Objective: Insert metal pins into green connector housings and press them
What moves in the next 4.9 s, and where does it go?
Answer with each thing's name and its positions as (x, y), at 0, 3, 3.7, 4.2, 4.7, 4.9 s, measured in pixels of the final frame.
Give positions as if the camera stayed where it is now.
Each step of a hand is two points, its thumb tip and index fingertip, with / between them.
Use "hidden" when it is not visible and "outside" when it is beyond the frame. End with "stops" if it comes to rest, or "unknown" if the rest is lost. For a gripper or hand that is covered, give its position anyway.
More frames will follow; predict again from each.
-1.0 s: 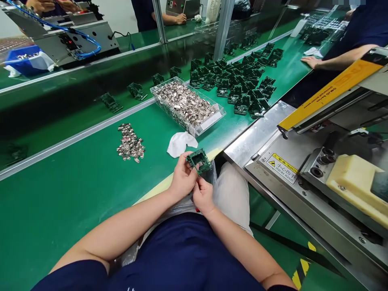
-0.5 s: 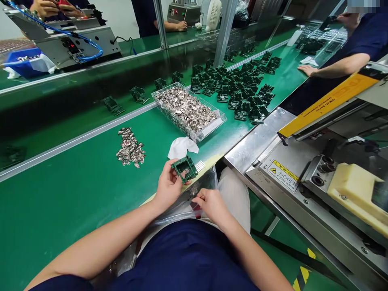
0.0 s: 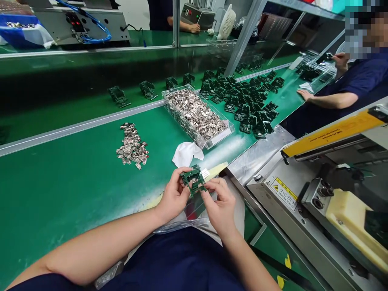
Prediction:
green connector housing: (378, 225) (100, 92) (117, 97) stops
green connector housing: hidden outside outside (44, 167) (83, 193) (99, 189)
small metal pin: hidden hidden hidden (154, 153) (151, 192) (155, 197)
left hand: (194, 183)/(191, 172) (106, 95)/(89, 86) (15, 120)/outside (59, 165)/(33, 156) (89, 211)/(79, 170) (110, 199)/(103, 176)

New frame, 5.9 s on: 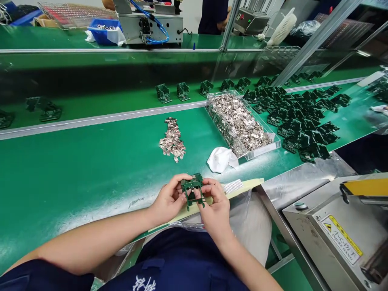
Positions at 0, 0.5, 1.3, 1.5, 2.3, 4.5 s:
green connector housing: (193, 190) (191, 193) (244, 191) (237, 191) (240, 193) outside
left hand: (191, 194)/(192, 181) (191, 194)/(189, 182) (246, 193)/(242, 179) (242, 197)/(238, 182) (242, 196)/(242, 184) outside
right hand: (198, 190)/(197, 194) (196, 194)/(198, 197) (235, 208)/(232, 206) (227, 202)/(225, 205) (229, 203)/(224, 208) outside

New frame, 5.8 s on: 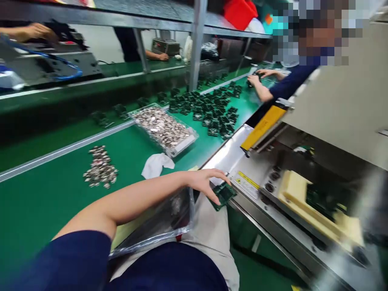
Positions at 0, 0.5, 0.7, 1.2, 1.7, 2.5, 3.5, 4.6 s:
green connector housing: (222, 194) (157, 144) (64, 123) (84, 125) stops
green connector housing: hidden outside outside outside outside (16, 214) (125, 205) (129, 210)
left hand: (220, 206)/(231, 188) (135, 155)/(143, 133) (70, 126)/(54, 117) outside outside (33, 228)/outside (125, 212)/(124, 194) (122, 210)/(128, 198)

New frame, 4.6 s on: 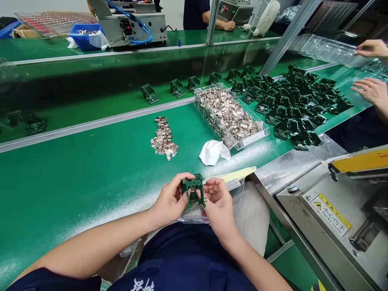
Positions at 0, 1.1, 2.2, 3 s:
green connector housing: (193, 191) (222, 175) (225, 177) (232, 187)
left hand: (193, 191)/(194, 179) (232, 180)/(223, 168) (224, 179)/(220, 167) (229, 191)/(231, 176)
right hand: (197, 191)/(206, 185) (223, 190)/(217, 196) (239, 193)/(234, 192) (235, 186)/(239, 194)

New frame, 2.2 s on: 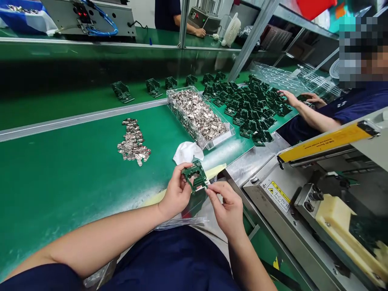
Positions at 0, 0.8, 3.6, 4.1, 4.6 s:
green connector housing: (367, 232) (367, 232) hidden (113, 94) (113, 94)
green connector housing: (196, 176) (202, 185) hidden hidden hidden
left hand: (195, 178)/(191, 167) (199, 189)/(201, 175) unknown
right hand: (209, 190)/(204, 190) (204, 184)/(209, 191) (188, 169)/(182, 164) (144, 151)/(145, 151) (151, 148)/(150, 153)

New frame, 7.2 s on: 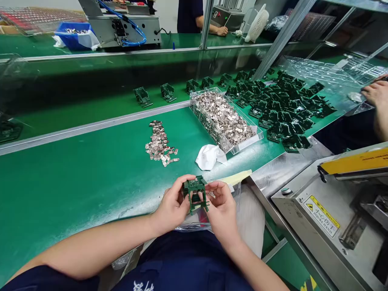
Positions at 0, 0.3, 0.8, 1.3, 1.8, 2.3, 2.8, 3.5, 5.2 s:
green connector housing: hidden hidden hidden outside outside outside outside outside (287, 218)
green connector housing: (196, 193) (195, 195) (204, 203) (229, 174) (227, 180) (215, 174) (215, 184) (226, 193) outside
left hand: (194, 195)/(195, 179) (197, 197)/(195, 181) (205, 205)/(205, 189) (235, 179)/(226, 165) (231, 184)/(223, 169) (222, 179)/(213, 165) (215, 188)/(212, 171) (224, 197)/(224, 179) (286, 235)/(299, 215)
right hand: (201, 193)/(209, 187) (202, 195)/(210, 195) (212, 205)/(221, 210) (220, 199)/(216, 201) (216, 202)/(212, 211) (215, 208)/(215, 214) (223, 192)/(221, 190) (233, 199)/(241, 186) unknown

